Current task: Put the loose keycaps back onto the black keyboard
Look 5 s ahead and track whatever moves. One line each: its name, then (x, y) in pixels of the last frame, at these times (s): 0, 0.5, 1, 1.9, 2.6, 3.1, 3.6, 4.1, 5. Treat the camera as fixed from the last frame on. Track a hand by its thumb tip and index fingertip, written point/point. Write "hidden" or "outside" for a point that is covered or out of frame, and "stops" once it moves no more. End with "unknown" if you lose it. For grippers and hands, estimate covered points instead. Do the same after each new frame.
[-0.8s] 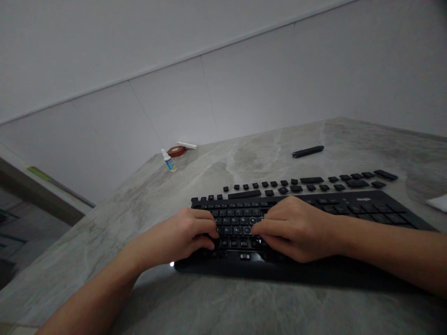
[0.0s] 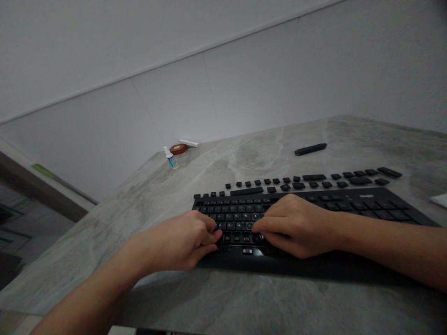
small black keycap: (228, 186) (228, 186) (228, 186) (224, 194) (224, 238) (224, 235) (224, 238) hidden hidden
left hand: (222, 243)/(205, 262) (212, 222)/(207, 233) (224, 239)/(222, 246) (217, 236)/(215, 240) (224, 244)/(223, 237) (223, 238)/(225, 242) (222, 239)/(218, 249) (224, 241)/(214, 252) (219, 230)/(204, 239)
right hand: (265, 230)/(257, 236) (266, 230)/(257, 234) (231, 176)/(227, 177) (226, 195)/(225, 196) (226, 242)/(231, 242) (241, 235)/(229, 242) (242, 241)/(234, 249) (248, 250)/(243, 252) (239, 176)/(235, 178)

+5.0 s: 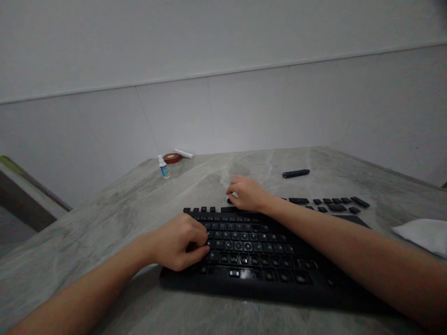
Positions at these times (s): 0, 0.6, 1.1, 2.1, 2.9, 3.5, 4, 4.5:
small black keycap: (230, 201) (228, 200) (229, 199) (222, 262) (222, 260) (223, 258) (226, 260) (228, 254)
left hand: (207, 249)/(190, 258) (205, 252)/(189, 257) (203, 251)/(188, 257) (209, 252)/(195, 262) (221, 260)/(219, 264) (218, 259)/(218, 267) (216, 261)/(221, 259) (217, 259)/(219, 264)
right hand: (230, 193)/(226, 195) (230, 198)/(230, 202) (230, 198)/(232, 202) (222, 263)/(230, 265) (224, 263)/(230, 266) (233, 261)/(233, 265) (232, 256)/(235, 263) (231, 246)/(234, 253)

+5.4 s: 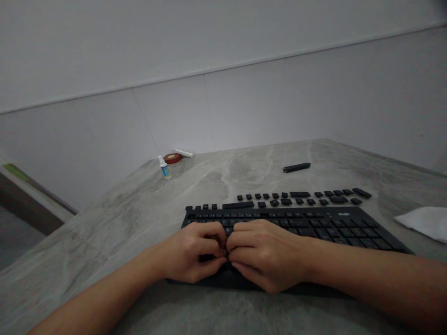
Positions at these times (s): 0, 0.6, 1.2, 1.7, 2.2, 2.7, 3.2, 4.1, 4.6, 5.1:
small black keycap: (240, 197) (240, 197) (240, 197) (240, 197) (240, 197) (238, 197) (237, 195) (234, 257) (235, 256) (237, 255)
left hand: (224, 258)/(224, 267) (224, 258)/(216, 270) (220, 254)/(221, 265) (220, 257)/(211, 270) (219, 261)/(211, 272) (220, 262)/(211, 272) (220, 261)/(210, 271) (221, 259)/(214, 270) (221, 257)/(226, 265) (222, 258)/(238, 263)
right hand: (236, 264)/(238, 268) (231, 264)/(235, 267) (233, 264)/(242, 266) (240, 242)/(250, 253) (241, 192)/(240, 194) (240, 194)/(240, 196) (241, 196)/(239, 196) (237, 257)/(239, 258) (259, 246)/(244, 251) (258, 258)/(243, 265)

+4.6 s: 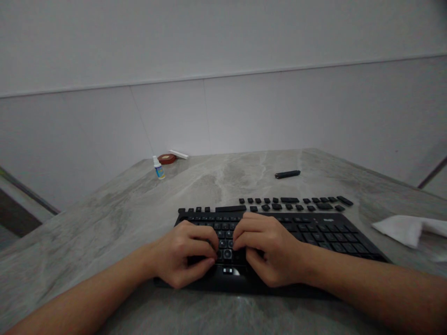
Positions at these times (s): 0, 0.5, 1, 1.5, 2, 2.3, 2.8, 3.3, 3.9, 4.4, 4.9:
left hand: (213, 260)/(217, 268) (214, 261)/(229, 266) (215, 260)/(228, 267) (217, 259)/(227, 269) (217, 261)/(225, 271) (217, 251)/(225, 259) (221, 248)/(228, 256) stops
right hand: (250, 249)/(235, 254) (249, 261)/(233, 268) (248, 259)/(229, 266) (247, 265)/(237, 273) (247, 273)/(241, 275) (251, 247)/(239, 257) (246, 194)/(240, 194) (245, 200)/(243, 200) (241, 201)/(240, 199) (239, 198)/(237, 198) (239, 197)/(236, 197)

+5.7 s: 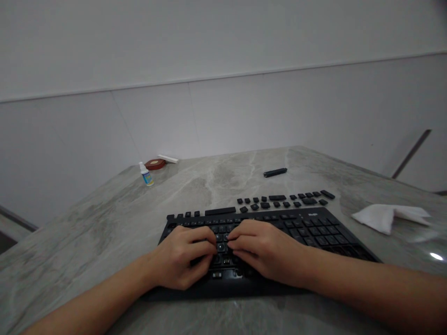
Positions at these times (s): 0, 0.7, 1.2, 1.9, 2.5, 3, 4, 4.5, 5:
small black keycap: (228, 245) (220, 258) (221, 261) hidden hidden hidden hidden hidden hidden
small black keycap: (240, 201) (240, 201) (240, 201) (240, 201) (240, 201) (240, 201) (238, 201) (233, 205) (234, 260)
left hand: (209, 253)/(218, 259) (211, 260)/(220, 265) (207, 266)/(226, 268) (210, 267)/(231, 266) (214, 269)/(229, 277) (214, 258)/(228, 262) (214, 255)/(227, 260) (215, 256)/(227, 261) (216, 259)/(229, 261)
right hand: (233, 251)/(227, 252) (228, 265)/(229, 272) (230, 267)/(229, 272) (238, 271)/(233, 279) (235, 278)/(238, 287) (240, 187)/(239, 192) (241, 200)/(239, 201) (237, 208)/(237, 209) (237, 263)/(237, 265)

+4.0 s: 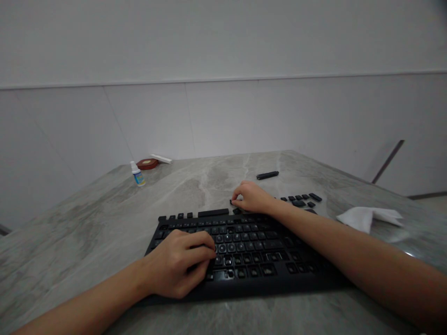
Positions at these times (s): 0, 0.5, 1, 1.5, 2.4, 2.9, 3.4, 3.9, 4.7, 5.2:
small black keycap: (231, 202) (226, 206) (226, 261) (224, 259) (225, 260) hidden hidden hidden hidden hidden
left hand: (207, 256)/(219, 261) (207, 257)/(219, 262) (208, 261)/(222, 262) (208, 262)/(222, 264) (209, 264)/(225, 260) (210, 268)/(229, 264) (213, 271)/(227, 273) (212, 269)/(230, 266) stops
right hand: (234, 201)/(232, 202) (231, 209)/(230, 210) (229, 263)/(229, 265) (228, 264)/(231, 267) (229, 263)/(233, 267) (235, 270)/(233, 275) (235, 276)/(242, 280) (238, 189)/(237, 192) (242, 201)/(242, 202) (241, 202)/(241, 202)

